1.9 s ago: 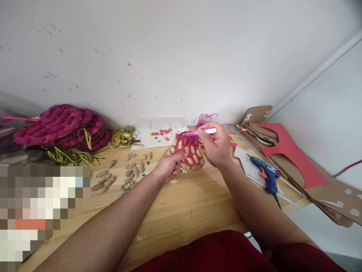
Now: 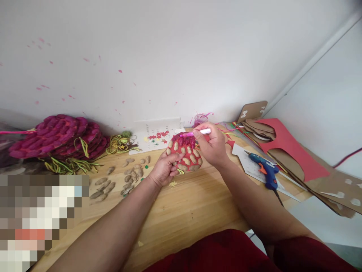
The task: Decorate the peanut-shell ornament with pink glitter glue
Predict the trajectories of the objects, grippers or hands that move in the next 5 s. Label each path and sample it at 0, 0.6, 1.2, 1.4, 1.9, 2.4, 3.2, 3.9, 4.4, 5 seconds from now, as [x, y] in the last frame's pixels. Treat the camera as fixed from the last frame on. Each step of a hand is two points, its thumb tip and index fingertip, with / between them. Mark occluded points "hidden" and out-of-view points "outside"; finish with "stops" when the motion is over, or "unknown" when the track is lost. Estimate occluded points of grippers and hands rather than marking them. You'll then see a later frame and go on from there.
red peanut-shell ornament: [185, 152] [184, 152] [185, 152] [185, 152] [184, 152] [185, 152] [185, 152] [185, 153] [188, 153] [169, 133]
pink and white glitter glue pen: [196, 133] [194, 134] [193, 135] [194, 135] [192, 137] [194, 135] [192, 137] [189, 140] [207, 129] [220, 122]
left hand: [187, 155]/[175, 156] [187, 155]/[176, 156] [188, 156]/[176, 157] [188, 156]/[176, 157] [187, 155]/[176, 156] [187, 156]/[176, 156] [188, 155]/[175, 157] [189, 156]/[177, 156] [192, 157]/[180, 157] [177, 142]/[165, 143]
right hand: [195, 132]/[196, 132] [193, 133]/[194, 135] [193, 133]/[194, 135] [193, 133]/[194, 135] [191, 134]/[192, 137] [193, 133]/[194, 135] [190, 135]/[192, 138] [188, 138]/[189, 141] [205, 127]/[205, 128] [218, 120]/[217, 120]

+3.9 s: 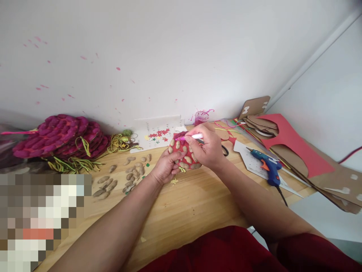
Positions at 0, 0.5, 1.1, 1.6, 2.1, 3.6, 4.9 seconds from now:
red peanut-shell ornament: [185, 150] [188, 151] [169, 130] [173, 158] [169, 154] [171, 161] [174, 163]
pink and white glitter glue pen: [189, 138] [207, 126] [220, 118] [222, 117] [216, 110] [200, 132] [186, 165]
left hand: [189, 153]/[177, 154] [192, 154]/[181, 155] [177, 139]/[165, 141] [181, 170]/[168, 172] [176, 165]/[169, 170] [176, 165]/[173, 172] [179, 171]/[176, 176]
right hand: [188, 135]/[189, 138] [205, 124]/[205, 125] [218, 116]/[218, 117] [222, 113]/[221, 114] [214, 106]/[214, 109] [201, 124]/[202, 128] [182, 164]/[183, 168]

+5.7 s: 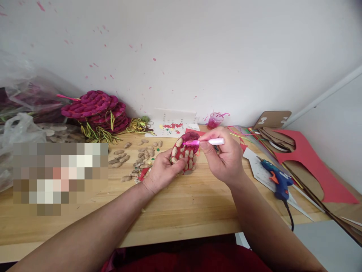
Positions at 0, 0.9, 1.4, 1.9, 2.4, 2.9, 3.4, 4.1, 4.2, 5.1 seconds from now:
pink and white glitter glue pen: [204, 142] [205, 140] [207, 138] [199, 147] [200, 145] [195, 151] [195, 150] [193, 149] stops
left hand: [186, 160]/[187, 159] [187, 159]/[187, 159] [188, 158]/[188, 158] [188, 159]/[186, 160] [187, 160]/[185, 160] [187, 159]/[184, 161] [188, 158]/[186, 159] [189, 155]/[185, 157] [189, 155]/[186, 153] [189, 154]/[185, 151]
right hand: [202, 140]/[202, 142] [205, 138]/[205, 140] [205, 138]/[206, 139] [197, 147]/[197, 148] [197, 146]/[197, 147] [192, 152]/[192, 153] [191, 149]/[192, 152] [191, 149]/[192, 152] [191, 149]/[192, 152] [190, 151]/[189, 152]

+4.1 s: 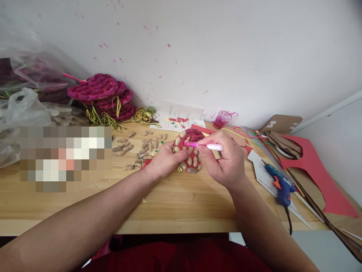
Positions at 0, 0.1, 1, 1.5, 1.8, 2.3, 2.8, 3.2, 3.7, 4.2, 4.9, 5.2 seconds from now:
pink and white glitter glue pen: [203, 145] [202, 145] [201, 145] [199, 147] [202, 144] [201, 144] [208, 141] [206, 141] [210, 138] [209, 139] [212, 140] [211, 140]
left hand: [196, 150]/[191, 153] [197, 150]/[192, 148] [197, 150]/[191, 146] [196, 151]/[191, 146] [197, 148]/[189, 145] [196, 147]/[185, 148] [196, 147]/[187, 148] [196, 148]/[193, 147] [195, 151]/[195, 152] stops
right hand: [200, 145]/[201, 147] [200, 144]/[201, 147] [199, 146]/[198, 147] [195, 149]/[195, 150] [200, 145]/[200, 146] [201, 144]/[201, 144] [203, 141]/[203, 141] [205, 140]/[205, 140] [209, 137]/[209, 138] stops

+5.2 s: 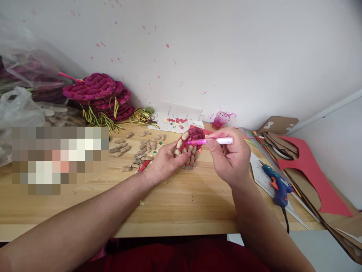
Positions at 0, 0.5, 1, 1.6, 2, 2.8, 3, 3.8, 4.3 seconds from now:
left hand: [194, 155]/[191, 153] [195, 154]/[192, 153] [194, 153]/[191, 151] [197, 151]/[193, 151] [197, 150]/[193, 145] [194, 149]/[183, 151] [193, 148]/[176, 153] stops
right hand: [208, 139]/[210, 140] [210, 139]/[211, 140] [209, 139]/[210, 141] [210, 138]/[210, 140] [207, 140]/[208, 140] [209, 139]/[209, 141] [204, 141]/[205, 145] [214, 134]/[213, 135] [211, 136]/[211, 139]

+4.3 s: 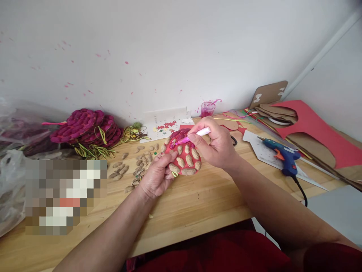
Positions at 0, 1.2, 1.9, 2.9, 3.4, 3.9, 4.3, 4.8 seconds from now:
right hand: [190, 134]/[192, 136] [185, 140]/[188, 144] [189, 135]/[193, 138] [192, 132]/[196, 136] [191, 133]/[195, 136] [191, 133]/[194, 137] stops

